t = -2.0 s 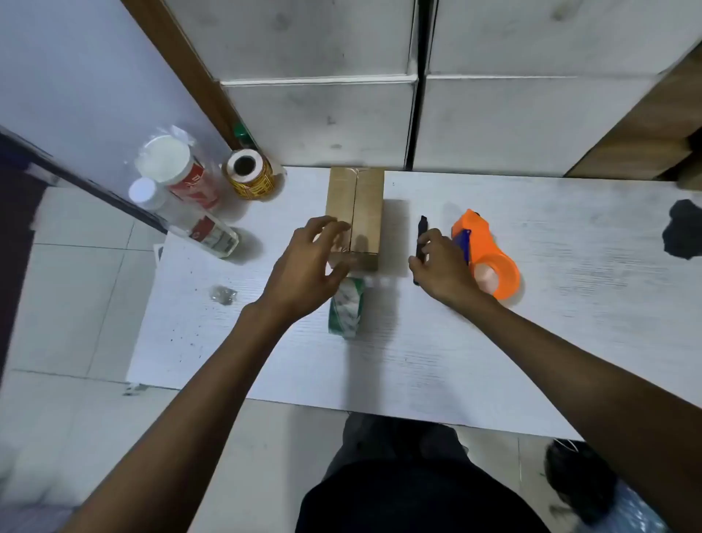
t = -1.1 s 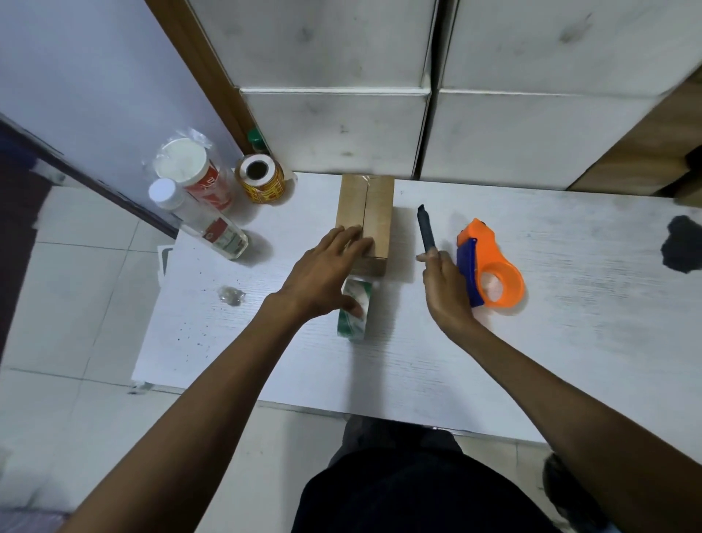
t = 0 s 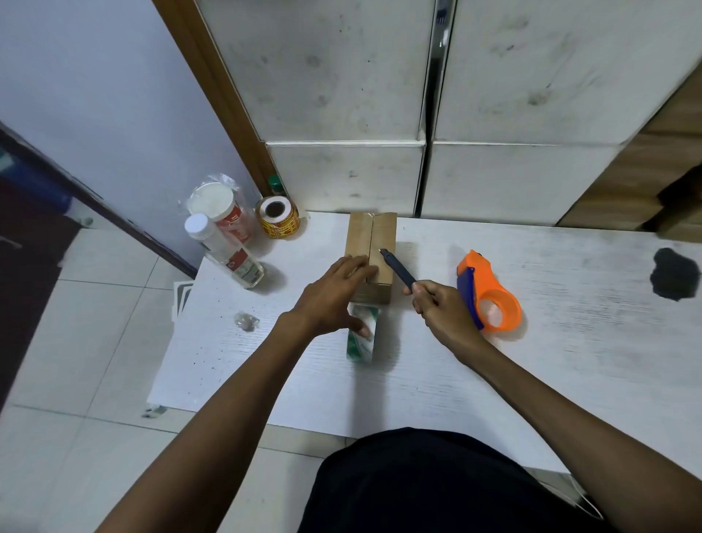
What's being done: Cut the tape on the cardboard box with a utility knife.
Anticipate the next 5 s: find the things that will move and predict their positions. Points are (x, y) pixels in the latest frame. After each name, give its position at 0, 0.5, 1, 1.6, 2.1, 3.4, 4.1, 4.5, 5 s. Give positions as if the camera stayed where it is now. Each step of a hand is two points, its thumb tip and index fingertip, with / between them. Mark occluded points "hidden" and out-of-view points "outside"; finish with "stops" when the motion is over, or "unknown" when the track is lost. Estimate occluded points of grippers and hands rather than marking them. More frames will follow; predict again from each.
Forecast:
black utility knife: (407, 277) (411, 279) (405, 300) (399, 301) (387, 301) (402, 302) (444, 304) (439, 290) (438, 293)
left hand: (369, 333)/(373, 265) (371, 334)/(367, 259) (370, 332)/(365, 255) (365, 344)/(363, 258) (366, 345)/(362, 258) (364, 344)/(363, 258) (363, 348)/(362, 260) (362, 351)/(361, 260) (362, 355)/(362, 260)
right hand: (416, 284)/(404, 294) (417, 282)/(411, 299) (419, 301)/(412, 306) (396, 298)/(388, 292) (386, 300)/(379, 294) (406, 302)/(396, 297) (443, 301)/(439, 303) (441, 291)/(440, 298) (443, 297)/(445, 304)

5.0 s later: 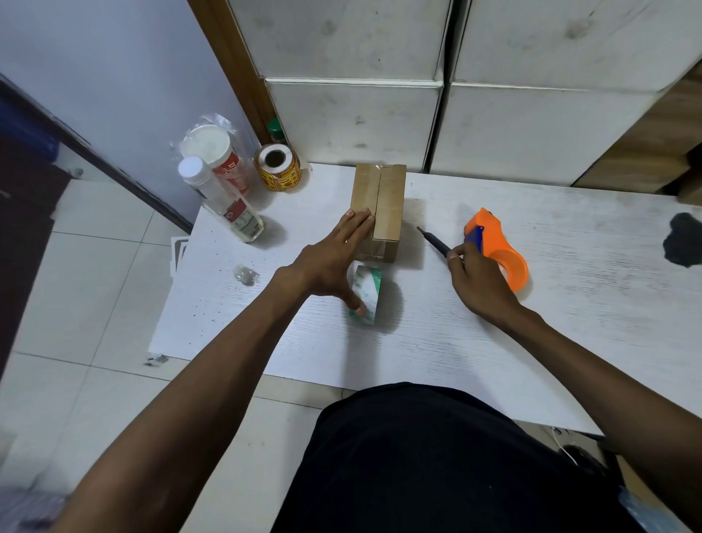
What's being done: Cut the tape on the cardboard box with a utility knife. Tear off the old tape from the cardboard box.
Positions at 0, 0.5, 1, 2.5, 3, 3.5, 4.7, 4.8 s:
black utility knife: (445, 251) (441, 254) (402, 262) (447, 244) (447, 241) (443, 234) (440, 255) (439, 255)
right hand: (450, 254)/(452, 262) (438, 253)/(446, 264) (402, 257)/(408, 262) (451, 248)/(467, 273) (454, 249)/(455, 260) (446, 244)/(444, 256) (437, 264)/(449, 275) (433, 264)/(447, 276)

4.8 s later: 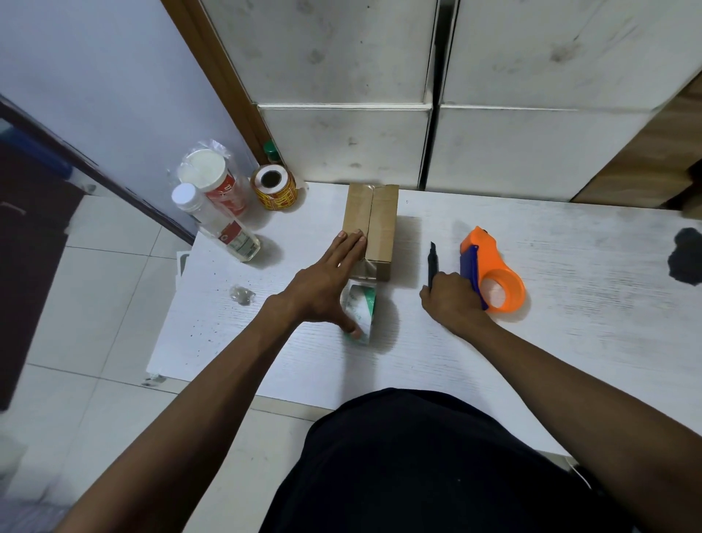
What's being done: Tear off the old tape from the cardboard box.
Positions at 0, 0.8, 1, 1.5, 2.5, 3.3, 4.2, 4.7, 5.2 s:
left hand: (360, 332)/(360, 234) (362, 336)/(360, 236) (362, 342)/(358, 241) (374, 339)/(343, 253) (354, 306)/(355, 305) (360, 321)/(357, 311) (363, 312)/(358, 311) (359, 313)/(355, 301) (367, 317)/(365, 308)
right hand: (429, 283)/(442, 296) (363, 285)/(366, 284) (363, 292)/(369, 280) (367, 294)/(366, 293) (370, 305)/(367, 304) (372, 315)/(371, 301) (374, 314)/(378, 313) (370, 312)/(375, 315) (376, 310)/(379, 311)

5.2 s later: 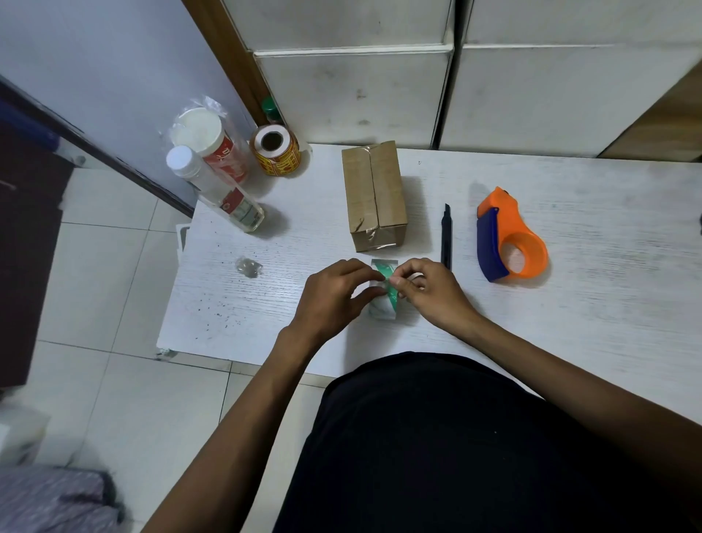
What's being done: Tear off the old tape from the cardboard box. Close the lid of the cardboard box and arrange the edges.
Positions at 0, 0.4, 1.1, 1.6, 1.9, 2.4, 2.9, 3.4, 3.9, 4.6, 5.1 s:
clear tape roll with green core: (384, 289) (383, 289) (384, 290) (387, 289) (385, 291) (385, 295) (387, 293) (390, 288) (390, 286) (533, 265) (617, 246)
left hand: (383, 286)/(380, 277) (377, 281)/(375, 280) (382, 278)/(373, 282) (380, 274)/(374, 273) (378, 280)/(358, 261) (383, 284)/(379, 282) (377, 286)/(373, 281) (373, 289)/(374, 276) (366, 289)/(367, 287) (358, 236)/(358, 222) (375, 214)/(381, 204)
right hand: (391, 279)/(394, 281) (390, 282)/(389, 274) (391, 279)/(393, 278) (389, 272)/(392, 273) (386, 273)/(393, 274) (396, 273)/(397, 272) (398, 287)/(391, 262) (398, 300)/(393, 261) (374, 310)/(382, 300) (523, 291)/(533, 278) (602, 273)/(606, 257)

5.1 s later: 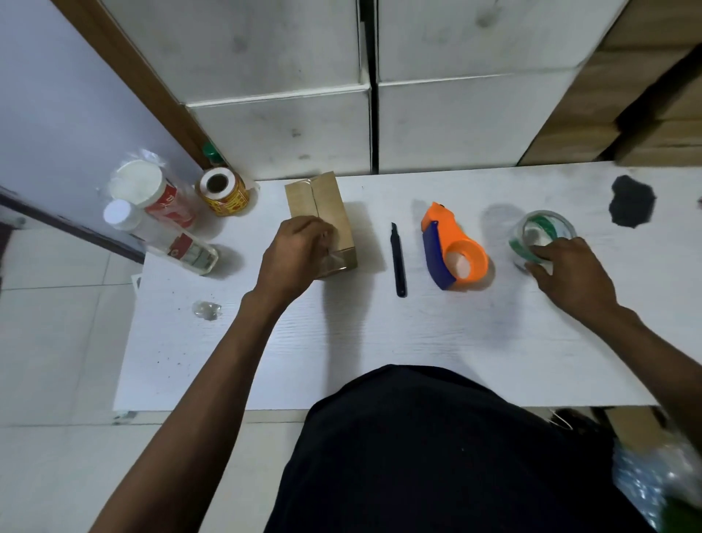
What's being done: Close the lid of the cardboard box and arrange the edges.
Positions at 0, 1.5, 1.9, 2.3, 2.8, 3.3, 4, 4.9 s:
black utility knife: (398, 259) (398, 259) (398, 259) (398, 259) (398, 259) (398, 259) (398, 259) (390, 244)
small cardboard box: (321, 224) (317, 220) (318, 220) (316, 215) (315, 215) (314, 213) (311, 208) (327, 226)
clear tape roll with green core: (542, 242) (526, 245) stops
left hand: (323, 241)/(328, 231) (318, 247)/(316, 238) (321, 251)/(320, 241) (321, 254)/(321, 242) (321, 255)/(319, 243) (318, 261)/(319, 243) (325, 257)/(320, 244) (330, 284)/(328, 271)
right hand: (535, 267)/(536, 253) (338, 251)/(330, 232) (342, 246)/(332, 238) (341, 248)/(335, 237) (341, 253)/(337, 239) (351, 258)/(338, 237) (342, 257)/(340, 238) (387, 271)/(412, 259)

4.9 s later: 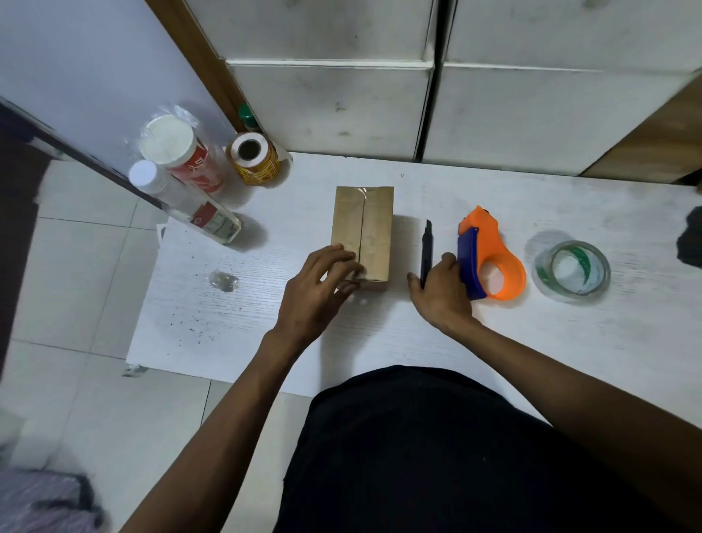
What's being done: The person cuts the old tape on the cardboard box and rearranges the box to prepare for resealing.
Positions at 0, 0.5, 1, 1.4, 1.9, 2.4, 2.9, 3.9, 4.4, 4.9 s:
black utility knife: (426, 256) (441, 244) (439, 202) (431, 190) (438, 178) (433, 181) (438, 190) (429, 230) (426, 250) (425, 254)
left hand: (352, 279)/(351, 266) (358, 282)/(347, 258) (423, 202)/(435, 212) (439, 178)/(438, 207) (432, 186)/(454, 205) (430, 198)/(453, 203) (434, 218)/(451, 204) (435, 230)/(417, 216) (372, 284)/(372, 207) (384, 278)/(372, 205)
right hand: (413, 272)/(441, 263) (434, 252)/(434, 263) (434, 233)/(445, 222) (418, 244)/(443, 213) (424, 240)/(417, 239) (420, 241)/(417, 244) (422, 250)/(421, 247) (424, 266)/(435, 275) (418, 278)/(438, 293) (410, 278)/(432, 293)

